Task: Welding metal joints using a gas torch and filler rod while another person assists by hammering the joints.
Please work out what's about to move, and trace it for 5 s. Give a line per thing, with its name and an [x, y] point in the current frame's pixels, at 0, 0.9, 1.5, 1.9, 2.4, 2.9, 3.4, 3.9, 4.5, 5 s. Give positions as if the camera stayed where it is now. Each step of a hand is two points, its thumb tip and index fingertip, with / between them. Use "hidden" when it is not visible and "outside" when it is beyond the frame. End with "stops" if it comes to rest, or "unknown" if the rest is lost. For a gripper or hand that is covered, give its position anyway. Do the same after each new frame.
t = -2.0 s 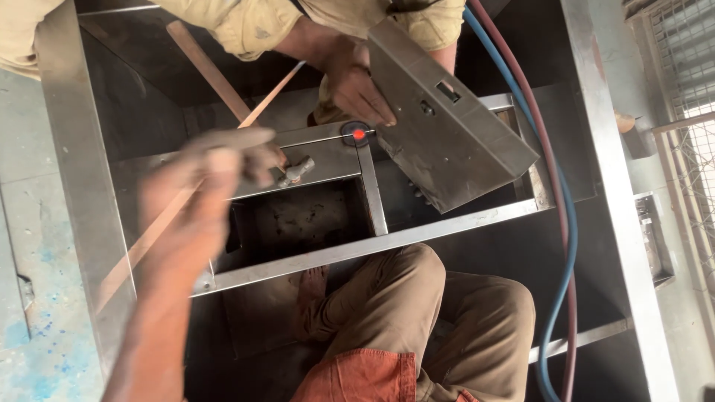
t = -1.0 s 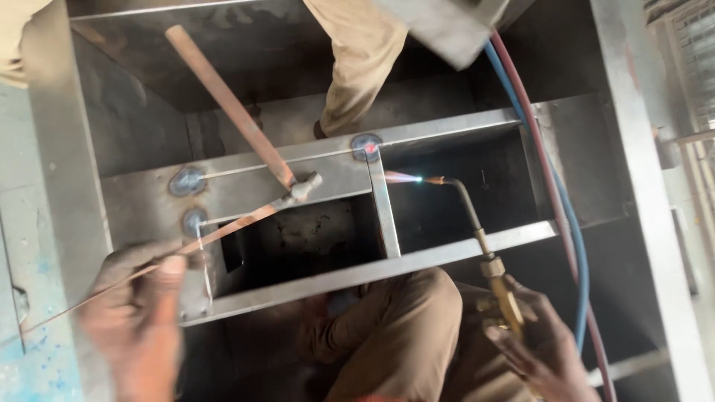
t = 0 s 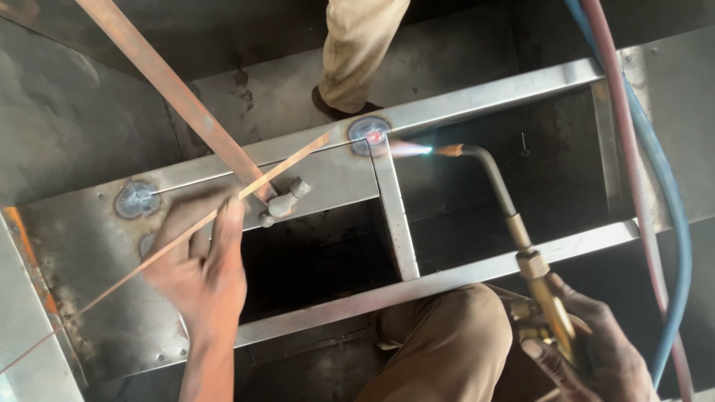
brass gas welding torch: [531, 264] [532, 261] [482, 223] [481, 223] [481, 225] [484, 226] [486, 226] [496, 224] stops
thin copper-coloured filler rod: [179, 240] [207, 252] [222, 222] [222, 210] [222, 198] [223, 181] [224, 175] [226, 172] [223, 169] [229, 168]
left hand: [238, 204]/[232, 197] [315, 175]/[307, 169] [324, 173]/[318, 164] [322, 171]/[313, 169] [318, 167]/[310, 166] [314, 160]/[304, 160] [312, 158]/[300, 158] [299, 153]/[291, 148] [311, 154]/[301, 152] [302, 151]/[293, 146]
right hand: [533, 341]/[552, 300] [530, 341]/[555, 282] [489, 300]/[508, 243] [494, 308]/[507, 245] [493, 308]/[508, 245] [491, 306]/[510, 247] [498, 309]/[510, 247] [511, 309]/[520, 247] [501, 311]/[516, 249] [501, 306]/[514, 243]

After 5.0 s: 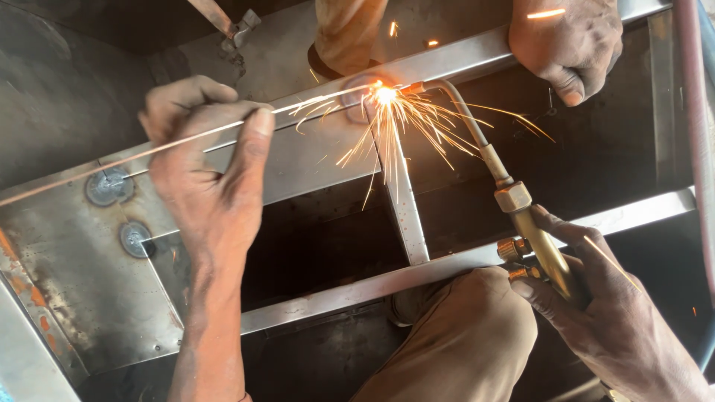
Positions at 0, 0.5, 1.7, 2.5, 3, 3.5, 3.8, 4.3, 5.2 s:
thin copper-coloured filler rod: [184, 141] [182, 142] [183, 157] [162, 148] [159, 160] [153, 159] [148, 161] [151, 167] [161, 184]
left hand: [275, 115]/[265, 109] [258, 118]/[252, 115] [285, 128]/[281, 126] [208, 131]/[198, 132] [189, 144]/[183, 153] [174, 143]/[173, 160] [169, 147]/[163, 158] [169, 152]/[174, 162] [207, 156]/[206, 146]

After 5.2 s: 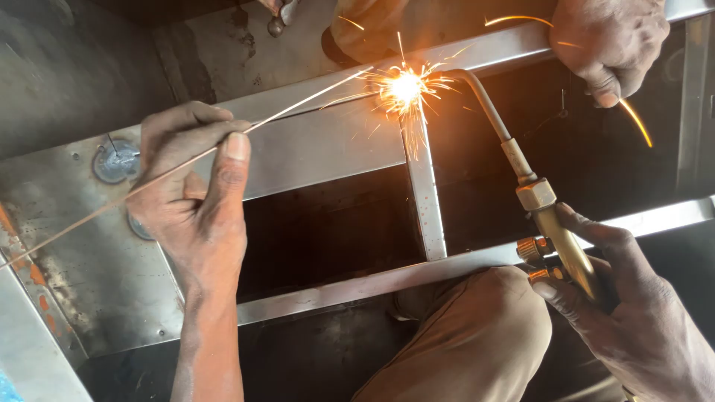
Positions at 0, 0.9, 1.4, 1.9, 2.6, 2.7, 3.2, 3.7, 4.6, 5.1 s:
brass gas welding torch: [536, 195] [535, 194] [533, 195] [533, 194] [531, 195] [532, 195] [530, 193] [547, 197] [541, 301] [539, 348]
thin copper-coloured filler rod: [190, 162] [191, 166] [191, 165] [189, 165] [190, 165] [189, 165] [189, 165] [214, 184] outside outside
left hand: [239, 135]/[238, 124] [255, 139]/[249, 129] [252, 137]/[245, 123] [252, 137]/[245, 127] [253, 135]/[246, 121] [252, 136]/[246, 124] [248, 138]/[243, 126] [235, 181]/[237, 178] outside outside

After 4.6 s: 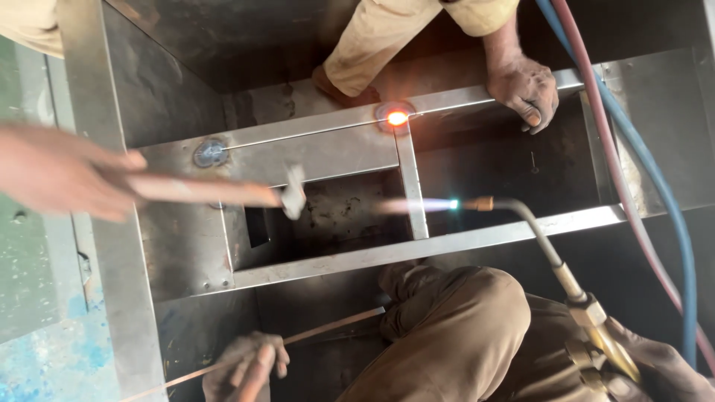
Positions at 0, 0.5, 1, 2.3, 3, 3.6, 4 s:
brass gas welding torch: [505, 279] [508, 324] [415, 325] [415, 319] [422, 315] [438, 308] [467, 306]
thin copper-coloured filler rod: [257, 351] [252, 371] hidden hidden hidden hidden hidden
left hand: [258, 351]/[262, 344] [228, 381]/[239, 364] [240, 400]/[243, 392] [316, 182]/[311, 190] [314, 223]/[300, 227] unknown

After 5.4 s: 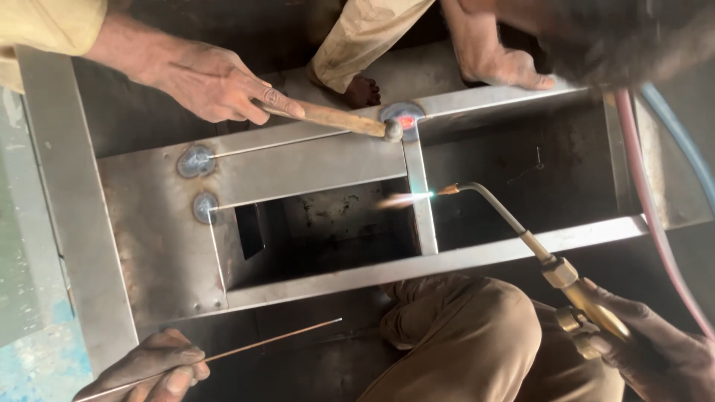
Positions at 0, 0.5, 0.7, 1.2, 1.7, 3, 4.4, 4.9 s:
brass gas welding torch: [561, 274] [560, 254] [560, 247] [559, 232] [508, 213] [504, 202] stops
thin copper-coloured filler rod: [207, 360] [227, 325] [241, 303] [255, 275] [259, 217] [262, 191] [259, 149] [259, 143]
left hand: [181, 370]/[191, 358] [205, 339]/[209, 326] [215, 317]/[224, 304] [242, 282]/[247, 267] [259, 217]/[259, 209] [289, 183]/[286, 176] [319, 138]/[319, 135] [320, 133]/[319, 134]

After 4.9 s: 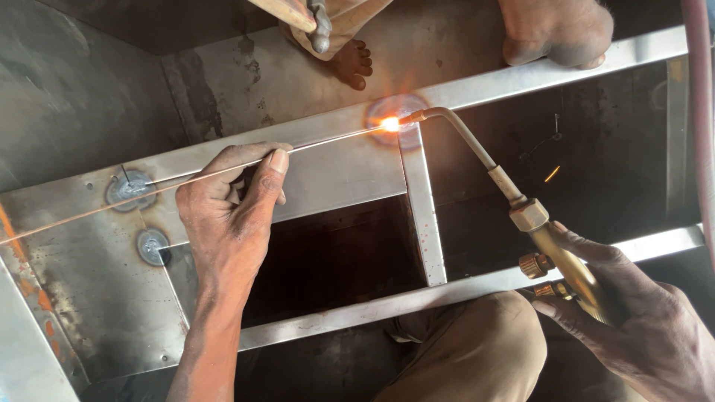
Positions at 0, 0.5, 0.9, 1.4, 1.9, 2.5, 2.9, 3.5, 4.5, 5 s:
left hand: [285, 155]/[285, 153] [285, 155]/[288, 150] [290, 153]/[291, 152] [293, 153]/[293, 150] [290, 149]/[291, 145] [290, 150]/[292, 150] [291, 150]/[293, 150] [294, 153]/[294, 150] [308, 160]/[302, 156] [307, 159]/[300, 151]

